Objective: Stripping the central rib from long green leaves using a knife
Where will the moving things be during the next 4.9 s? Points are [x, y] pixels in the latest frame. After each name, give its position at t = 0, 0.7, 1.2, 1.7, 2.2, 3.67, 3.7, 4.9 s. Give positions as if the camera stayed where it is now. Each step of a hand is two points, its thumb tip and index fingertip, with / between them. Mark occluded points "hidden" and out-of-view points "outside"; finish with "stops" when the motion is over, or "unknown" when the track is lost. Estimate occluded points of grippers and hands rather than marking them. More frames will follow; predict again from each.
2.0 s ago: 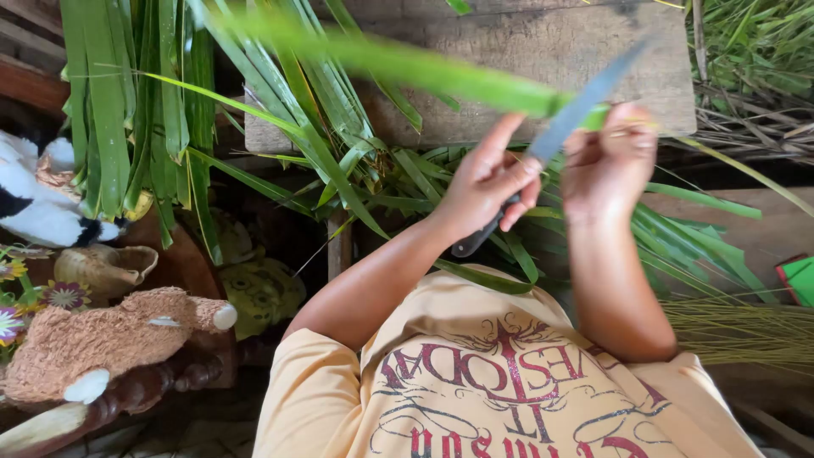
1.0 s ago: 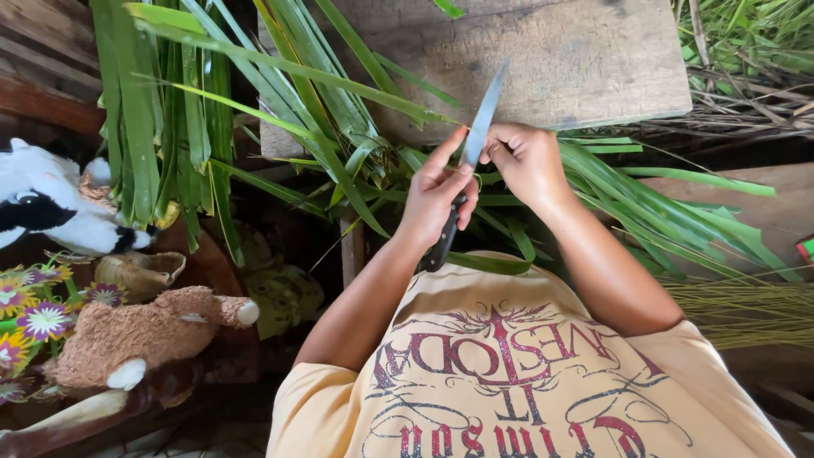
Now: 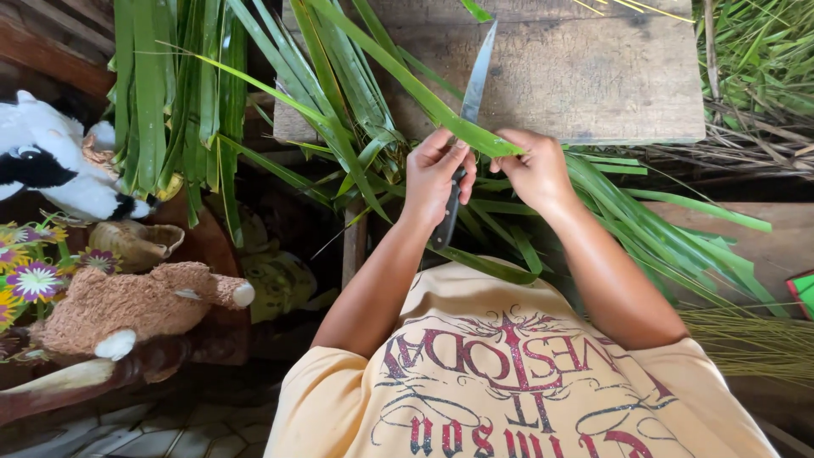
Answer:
black-handled knife: [466, 134] [430, 123] [429, 123] [426, 128] [422, 127] [440, 144] [440, 145] [475, 145]
long green leaf with thick yellow rib: [439, 112] [452, 125] [479, 133] [505, 146] [584, 181] [600, 191] [600, 190] [662, 213]
left hand: [465, 142]/[473, 131] [430, 133]/[435, 138] [430, 128]/[434, 131] [425, 131]/[424, 121] [420, 131]/[416, 116] [441, 144]/[432, 122] [441, 144]/[434, 122] [477, 151]/[474, 132]
right hand: [495, 153]/[483, 146] [505, 155]/[503, 155] [503, 147]/[491, 153] [487, 154]/[478, 150] [493, 154]/[485, 153] [514, 156]/[509, 155] [515, 156]/[510, 155] [584, 175]/[576, 170]

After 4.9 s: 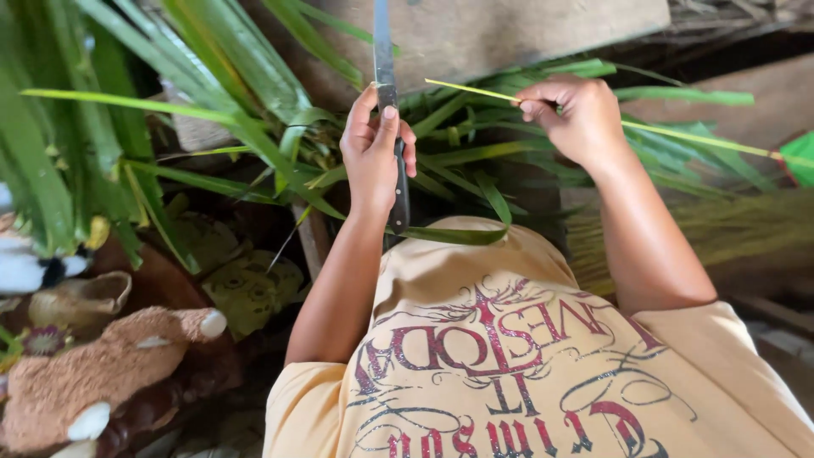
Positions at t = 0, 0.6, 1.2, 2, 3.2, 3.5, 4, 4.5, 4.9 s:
black-handled knife: [388, 102] [553, 150] [574, 163] [432, 149] [286, 147] [301, 174] [256, 166] [281, 139] [285, 93]
long green leaf with thick yellow rib: [623, 123] [702, 154] [708, 204] [668, 186] stops
bunch of long green leaves: [235, 64] [235, 64] [235, 64] [235, 64] [235, 64] [235, 64] [246, 101] [232, 84] [274, 47]
curved dark green leaf strip: [455, 235] [455, 235] [455, 235] [455, 239] [357, 192] [354, 203] hidden hidden hidden
left hand: [390, 110]/[384, 85] [564, 164]/[568, 139] [581, 177]/[586, 157] [436, 160]/[438, 140] [314, 146]/[288, 145] [318, 185]/[306, 182] [273, 165]/[255, 171] [300, 147]/[277, 147] [305, 97]/[293, 99]
right hand: [526, 102]/[516, 98] [651, 161]/[638, 155] [665, 199]/[646, 203] [496, 233]/[489, 220] [318, 144]/[313, 105] [343, 199]/[335, 156] [341, 195]/[333, 166] [296, 141]/[293, 99] [339, 74]/[341, 44]

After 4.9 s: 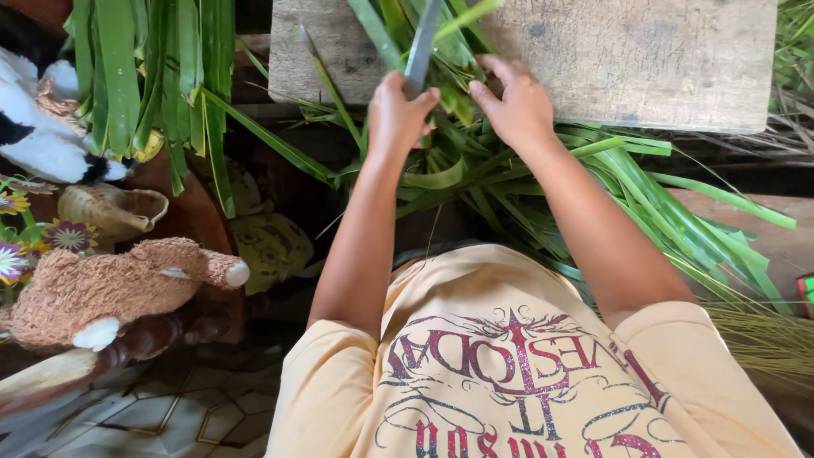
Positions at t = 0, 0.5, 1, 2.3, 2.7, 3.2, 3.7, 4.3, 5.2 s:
black-handled knife: [415, 83] [374, 108] [376, 113] [380, 122] [460, 147] [470, 146] [469, 146] [436, 123] [433, 122]
long green leaf with thin rib: hidden hidden hidden [331, 13] [387, 35] [376, 50] [384, 52] [376, 64] [362, 75]
bunch of long green leaves: [435, 38] [415, 31] stops
left hand: [433, 93]/[418, 91] [397, 113]/[374, 126] [392, 120]/[371, 118] [412, 133]/[400, 143] [457, 157]/[453, 125] [464, 159]/[465, 129] [459, 161]/[464, 134] [436, 145]/[419, 114] [436, 139]/[420, 109]
right hand: [470, 82]/[479, 55] [471, 79]/[465, 84] [424, 172]/[415, 149] [476, 121]/[470, 107] [473, 116]/[470, 139] [477, 127]/[475, 148] [479, 139]/[477, 153] [474, 150]/[462, 151] [489, 130]/[477, 130]

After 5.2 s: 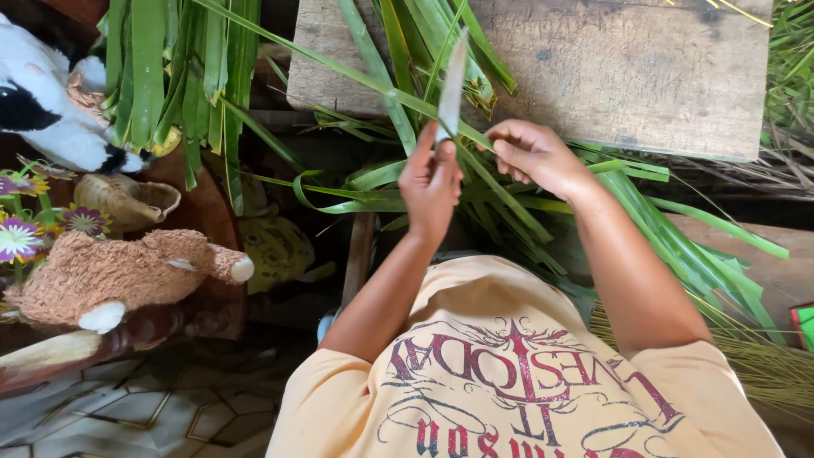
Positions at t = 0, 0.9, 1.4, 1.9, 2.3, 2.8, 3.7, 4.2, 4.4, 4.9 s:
black-handled knife: [445, 134] [467, 144] [439, 134] [447, 136] [474, 146] [447, 130] [450, 111] [456, 114] [460, 119] [449, 120]
long green leaf with thin rib: [382, 87] [392, 83] [393, 95] [405, 96] [396, 94] [414, 91] [417, 70] [441, 73] [447, 77] [439, 88]
left hand: [447, 150]/[433, 122] [472, 163]/[453, 126] [446, 149]/[425, 117] [453, 151]/[432, 116] [477, 163]/[460, 125] [452, 144]/[430, 110] [456, 124]/[432, 89] [458, 131]/[442, 80] [459, 136]/[454, 87] [456, 136]/[437, 94]
right hand: [497, 145]/[486, 144] [497, 138]/[487, 137] [514, 147]/[508, 151] [507, 143]/[500, 147] [496, 134]/[485, 131] [504, 140]/[491, 132] [467, 96]/[461, 98] [468, 97]/[486, 123] [468, 104]/[493, 124] [456, 103]/[462, 118]

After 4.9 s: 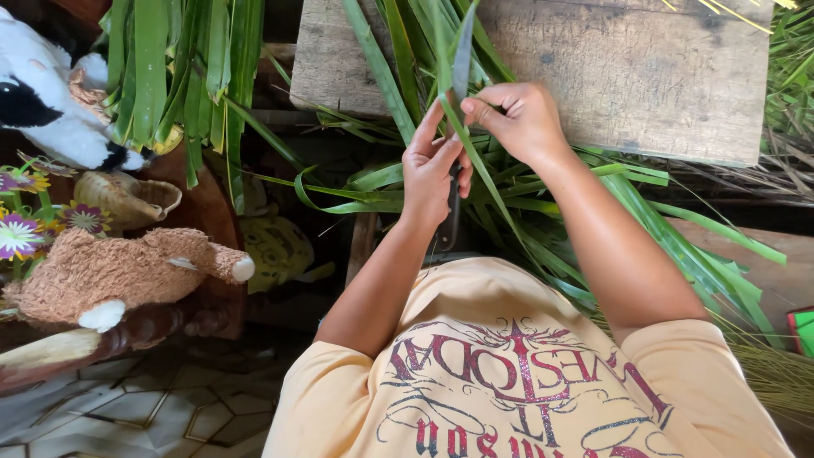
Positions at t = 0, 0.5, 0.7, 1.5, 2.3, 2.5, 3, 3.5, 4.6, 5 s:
black-handled knife: [454, 121] [462, 126] [467, 126] [419, 130] [469, 153] [438, 128] [465, 132] [485, 156] [425, 122] [426, 118]
long green leaf with thin rib: [445, 89] [436, 97] [438, 103] [428, 155] [456, 111] [460, 125] [453, 109] [468, 117] [463, 130] [460, 132]
left hand: [461, 137]/[443, 95] [462, 143]/[456, 97] [465, 143]/[458, 99] [424, 133]/[410, 94] [471, 164]/[440, 116] [439, 137]/[423, 94] [464, 148]/[460, 111] [486, 161]/[482, 120] [430, 130]/[411, 94] [428, 127]/[408, 91]
right hand: [462, 104]/[467, 119] [468, 108]/[472, 125] [462, 123]/[479, 140] [434, 189]/[439, 190] [457, 130]/[466, 117] [451, 148]/[451, 116] [486, 141]/[482, 149] [498, 138]/[499, 149] [495, 132]/[484, 128] [479, 134]/[469, 131]

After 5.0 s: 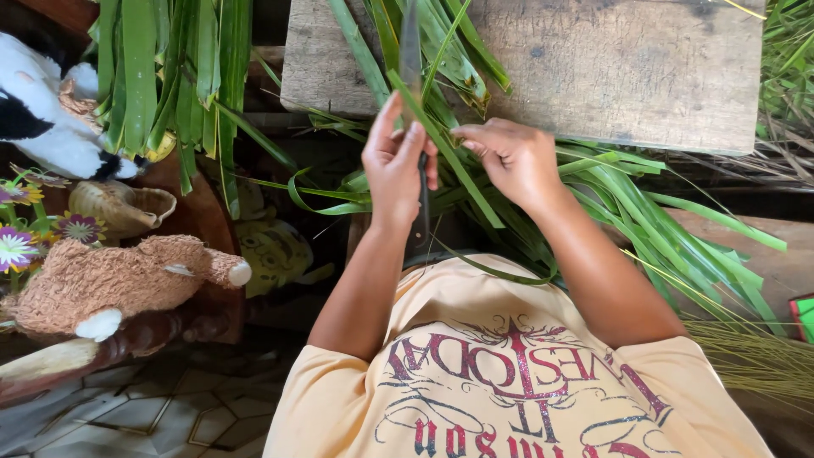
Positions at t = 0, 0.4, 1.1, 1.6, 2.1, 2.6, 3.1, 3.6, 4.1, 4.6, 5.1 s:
black-handled knife: [413, 118] [469, 146] [406, 112] [451, 126] [495, 162] [489, 156] [460, 136] [456, 135] [420, 121] [425, 111] [450, 129]
long green leaf with thin rib: [448, 131] [483, 128] [483, 139] [483, 130] [481, 117] [475, 120] [465, 120] [465, 121] [474, 115] [484, 138] [486, 140]
left hand: [415, 127]/[394, 92] [470, 155]/[456, 108] [410, 123]/[393, 80] [451, 136]/[455, 123] [495, 169]/[488, 121] [486, 162]/[483, 127] [459, 145]/[448, 110] [457, 145]/[443, 108] [424, 130]/[385, 92] [428, 126]/[411, 87] [453, 141]/[451, 113]
right hand: [467, 132]/[456, 129] [476, 127]/[473, 135] [504, 154]/[497, 131] [492, 159]/[490, 131] [503, 135]/[500, 150] [496, 143]/[497, 157] [487, 146]/[476, 125] [485, 135]/[469, 115] [513, 133]/[491, 117] [502, 168]/[493, 151] [506, 164]/[502, 173]

